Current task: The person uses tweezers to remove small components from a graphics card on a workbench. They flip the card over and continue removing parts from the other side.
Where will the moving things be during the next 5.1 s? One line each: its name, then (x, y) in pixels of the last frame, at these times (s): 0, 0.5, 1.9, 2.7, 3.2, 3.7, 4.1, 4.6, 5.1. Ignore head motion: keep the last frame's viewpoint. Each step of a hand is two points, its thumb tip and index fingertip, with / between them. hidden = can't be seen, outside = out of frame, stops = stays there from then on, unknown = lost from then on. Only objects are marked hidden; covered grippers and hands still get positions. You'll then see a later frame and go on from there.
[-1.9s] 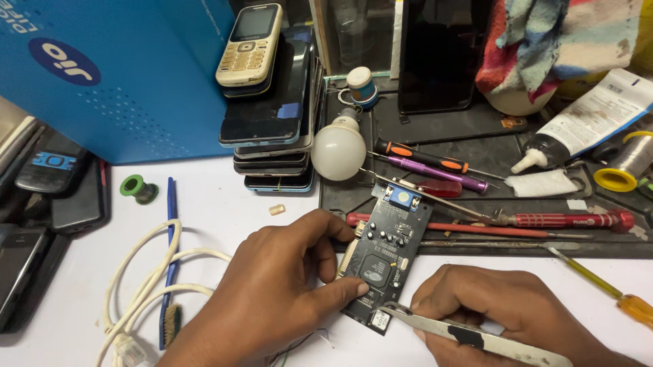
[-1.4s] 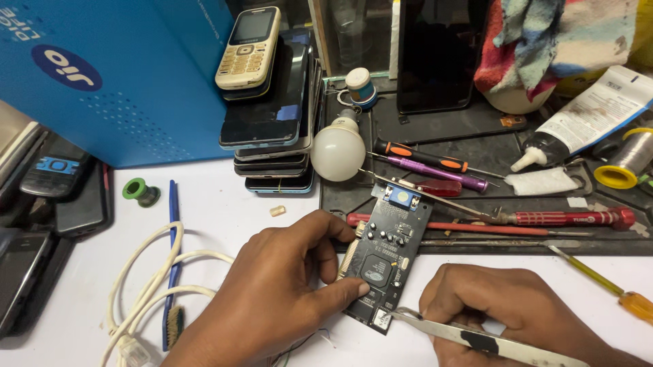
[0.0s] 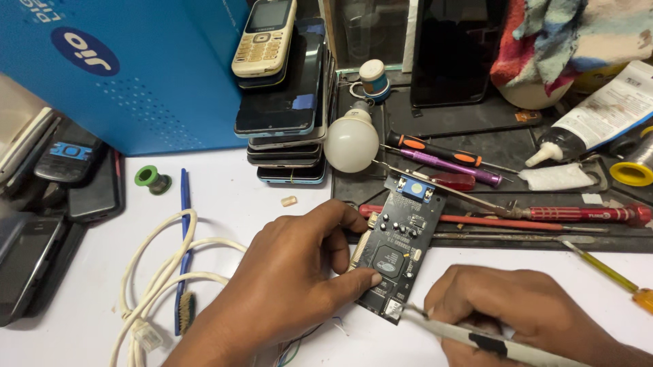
black graphics card: (397, 248) (398, 246) (401, 246) (403, 247) (428, 303) (418, 307) (415, 305) (415, 301) (442, 302)
curved metal tweezers: (488, 344) (495, 344) (514, 329) (549, 281) (573, 326) (487, 323) (476, 320) (495, 316) (548, 276)
left hand: (370, 284)/(353, 244) (373, 283)/(359, 233) (373, 285)/(359, 237) (375, 283)/(363, 235) (381, 319)/(398, 277) outside (361, 358)/(358, 361) (369, 345)/(358, 352) (400, 317)/(402, 269)
right hand: (447, 342)/(454, 328) (448, 345)/(459, 333) (453, 331)/(474, 313) (487, 281)/(488, 251) (528, 314)/(535, 276) (452, 303)/(450, 257) (447, 310)/(442, 264) (463, 306)/(461, 262) (511, 272)/(483, 220)

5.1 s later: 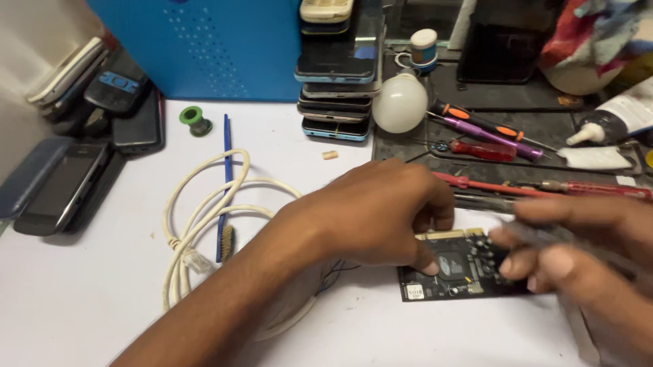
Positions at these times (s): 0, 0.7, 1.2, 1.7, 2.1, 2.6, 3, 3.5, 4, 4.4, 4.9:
black graphics card: (469, 266) (468, 274) (468, 275) (465, 273) stops
curved metal tweezers: (576, 250) (456, 319) (454, 319) (470, 302) (477, 333) (478, 332) (449, 319) (451, 323) (498, 321) (484, 334) (484, 335)
left hand: (429, 274)/(433, 233) (430, 272)/(448, 238) (428, 272)/(445, 243) (422, 276)/(436, 245) stops
right hand: (540, 244)/(516, 195) (491, 353)/(457, 320) (495, 354)/(456, 321) (489, 337)/(464, 303) (479, 344)/(462, 317) (481, 341)/(463, 315) (494, 354)/(457, 326) (491, 350)/(464, 318) (488, 331)/(468, 307) (471, 342)/(461, 317) (477, 339)/(465, 317)

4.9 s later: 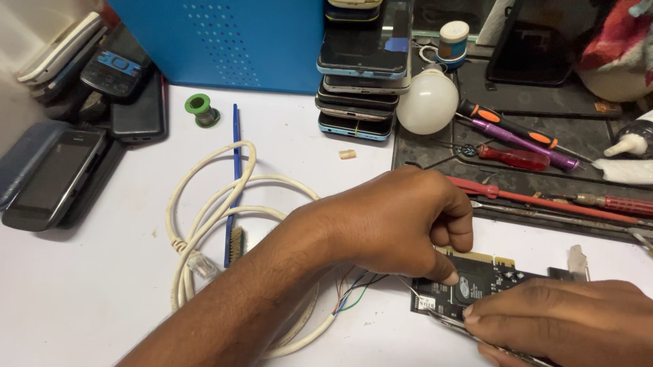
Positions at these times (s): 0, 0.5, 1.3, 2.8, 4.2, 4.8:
black graphics card: (483, 287) (465, 280) (479, 288) stops
curved metal tweezers: (495, 346) (505, 330) (498, 342) (495, 344) stops
right hand: (487, 348)/(476, 326) (482, 336)/(467, 308) (507, 357)/(487, 334) (497, 355)/(471, 328) (489, 346)/(477, 326) (498, 348)/(478, 326)

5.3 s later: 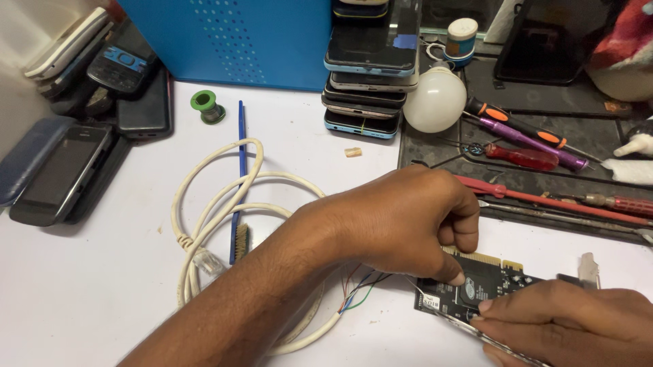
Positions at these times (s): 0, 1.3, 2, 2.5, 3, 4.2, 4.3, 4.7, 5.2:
curved metal tweezers: (497, 344) (492, 344) (514, 340) (557, 330) (562, 326) (560, 323) (559, 329) (552, 335) (544, 332)
small white BIOS sticker: (431, 302) (431, 302) (431, 302) (431, 302) hidden (444, 244) (445, 245) (444, 246) (445, 237)
left hand: (451, 284)/(454, 254) (449, 284)/(453, 256) (437, 267)/(449, 252) (415, 325)/(418, 294) (416, 295)/(423, 302) (432, 248)/(420, 252) (431, 249)/(419, 253) (422, 254)/(421, 255) (419, 246)/(421, 239)
right hand: (495, 346)/(478, 326) (502, 353)/(479, 328) (494, 349)/(491, 322) (518, 317)/(516, 299) (515, 314)/(517, 296) (516, 312)/(520, 294) (514, 312)/(519, 294) (517, 327)/(522, 309) (512, 332)/(518, 307)

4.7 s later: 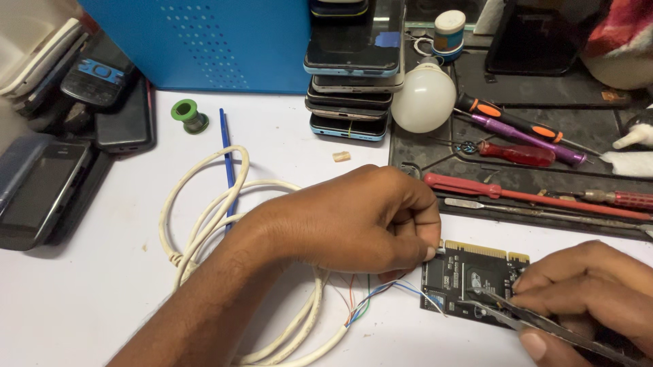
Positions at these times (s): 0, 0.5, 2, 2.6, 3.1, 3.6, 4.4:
black graphics card: (491, 283) (489, 285) (487, 289) (493, 291) (492, 290) (483, 311) (464, 327)
curved metal tweezers: (556, 333) (547, 330) (566, 312) (572, 313) (572, 313) (554, 346) (499, 348)
small white BIOS sticker: (440, 249) (439, 240) (466, 223) stops
left hand: (417, 258)/(416, 259) (414, 250)/(414, 242) (427, 266)/(440, 234) (438, 314)/(425, 255) (433, 299)/(428, 249) (449, 301)/(427, 257) (432, 304)/(426, 273)
right hand: (520, 326)/(524, 307) (515, 331)/(519, 306) (550, 317)/(543, 290) (532, 306)/(530, 280) (538, 307)/(531, 286) (542, 332)/(553, 320) (515, 351)/(524, 335)

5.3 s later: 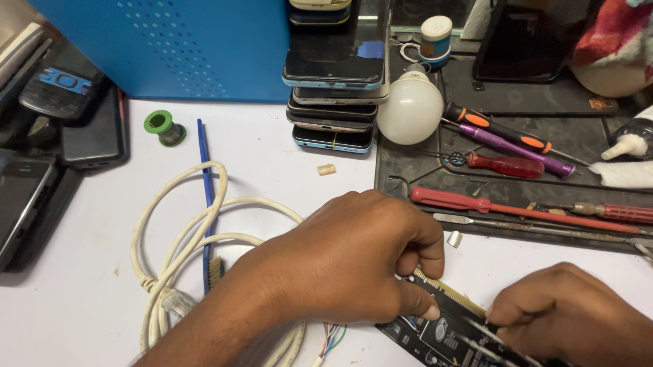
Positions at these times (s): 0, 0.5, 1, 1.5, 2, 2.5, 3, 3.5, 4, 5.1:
black graphics card: (454, 339) (455, 339) (454, 338) (455, 337) (455, 337) (453, 334) (454, 328) (453, 327) (452, 324) (471, 337)
curved metal tweezers: (505, 353) (504, 351) (491, 357) (489, 363) (477, 364) (484, 365) outside outside (472, 365) (609, 302)
left hand: (422, 321)/(415, 285) (424, 323)/(414, 287) (425, 321)/(418, 283) (423, 321)/(416, 282) (422, 321)/(415, 285) (422, 318)/(415, 279) (422, 315)/(415, 277) (423, 315)/(414, 280) (425, 311)/(416, 271) outside/(437, 278)
right hand: (521, 358)/(509, 341) (495, 342)/(516, 336) (494, 353)/(509, 352) (509, 362)/(519, 365) outside (502, 366)/(498, 361) outside outside outside (545, 291)/(532, 270)

